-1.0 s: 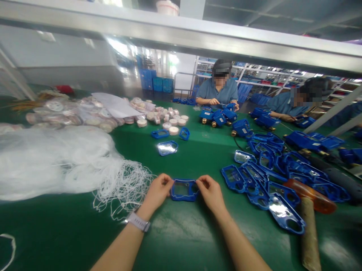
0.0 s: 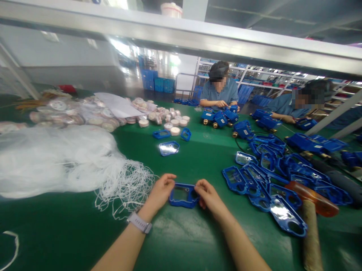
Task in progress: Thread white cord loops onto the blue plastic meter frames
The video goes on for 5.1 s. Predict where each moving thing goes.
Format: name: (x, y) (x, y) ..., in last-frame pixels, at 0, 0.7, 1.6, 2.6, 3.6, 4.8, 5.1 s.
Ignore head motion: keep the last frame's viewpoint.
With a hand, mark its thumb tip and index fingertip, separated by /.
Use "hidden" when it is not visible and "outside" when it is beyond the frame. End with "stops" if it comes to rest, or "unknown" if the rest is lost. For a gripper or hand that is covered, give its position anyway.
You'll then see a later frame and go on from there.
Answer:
blue plastic meter frame: (184, 196) (186, 197) (191, 195) (188, 197) (189, 191) (190, 187) (190, 186)
left hand: (175, 182)/(176, 178) (179, 181)/(178, 178) (181, 186)/(183, 180) (179, 182)/(182, 181) (177, 187)/(179, 176) (179, 188)/(180, 176) (179, 188)/(178, 173)
right hand: (195, 186)/(196, 188) (196, 186)/(191, 188) (203, 186)/(199, 186) (200, 188)/(196, 189) (204, 192)/(198, 183) (205, 191)/(202, 181) (206, 190)/(201, 181)

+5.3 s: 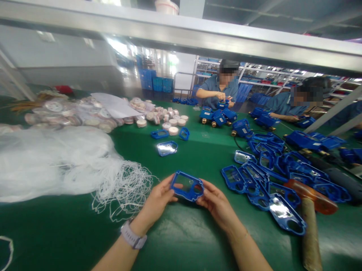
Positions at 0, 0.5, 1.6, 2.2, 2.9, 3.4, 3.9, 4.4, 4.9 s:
blue plastic meter frame: (187, 186) (184, 185) (183, 184) (185, 185) (188, 190) (187, 189) (190, 194) (220, 178) (230, 172)
left hand: (176, 188)/(175, 174) (179, 189)/(171, 172) (186, 195)/(166, 170) (185, 201)/(170, 171) (182, 198)/(174, 172) (181, 194)/(170, 172) (183, 198)/(179, 176) (183, 204)/(185, 182) (169, 184)/(170, 170)
right hand: (203, 189)/(200, 180) (199, 190)/(196, 182) (197, 192)/(194, 182) (191, 199)/(196, 185) (199, 196)/(195, 193) (201, 195)/(195, 194) (204, 196)/(199, 200) (230, 183)/(230, 175) (228, 184)/(222, 177)

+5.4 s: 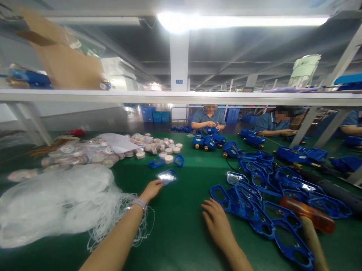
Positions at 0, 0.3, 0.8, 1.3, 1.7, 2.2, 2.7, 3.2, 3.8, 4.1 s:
blue plastic meter frame: (167, 178) (188, 182) (193, 190) (186, 219) (185, 220) (187, 217) stops
white cord loop: hidden hidden hidden hidden hidden (178, 241) (199, 236) (206, 233) (195, 258) (187, 265)
white cord loop: hidden hidden hidden hidden hidden (174, 250) (177, 246) (165, 240) (157, 225) (157, 225)
left hand: (165, 182)/(164, 180) (177, 206)/(178, 198) (197, 202)/(192, 186) (167, 206)/(166, 208) (165, 219)/(162, 226) (178, 222)/(177, 228) (167, 246)/(167, 249) (155, 220)/(153, 226) (175, 260)/(176, 260) (178, 245)/(178, 253)
right hand: (207, 212)/(201, 206) (205, 214)/(203, 200) (204, 215)/(202, 204) (199, 221)/(195, 206) (193, 225)/(188, 210) (187, 232)/(184, 237) (212, 214)/(204, 217) (210, 222)/(205, 228) (193, 244)/(185, 240) (193, 253)/(186, 252)

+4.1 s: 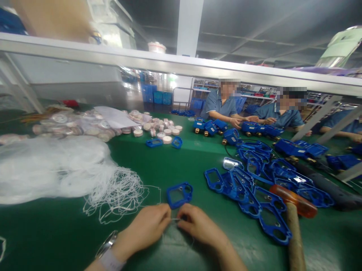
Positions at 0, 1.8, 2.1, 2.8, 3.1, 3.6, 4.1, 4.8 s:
blue plastic meter frame: (179, 195) (179, 195) (179, 195) (179, 195) (179, 195) (180, 196) (176, 203) (176, 204)
white cord loop: (177, 231) hidden hidden (171, 208) (174, 210) (178, 204) (175, 201) (173, 200)

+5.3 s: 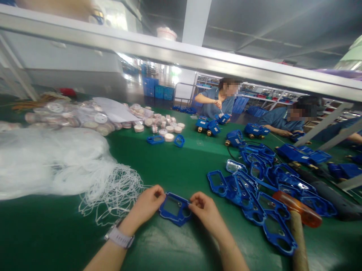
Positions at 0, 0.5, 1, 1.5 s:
right hand: (189, 205)/(191, 202) (190, 212)/(189, 206) (188, 217)/(185, 209) (186, 212)/(182, 210)

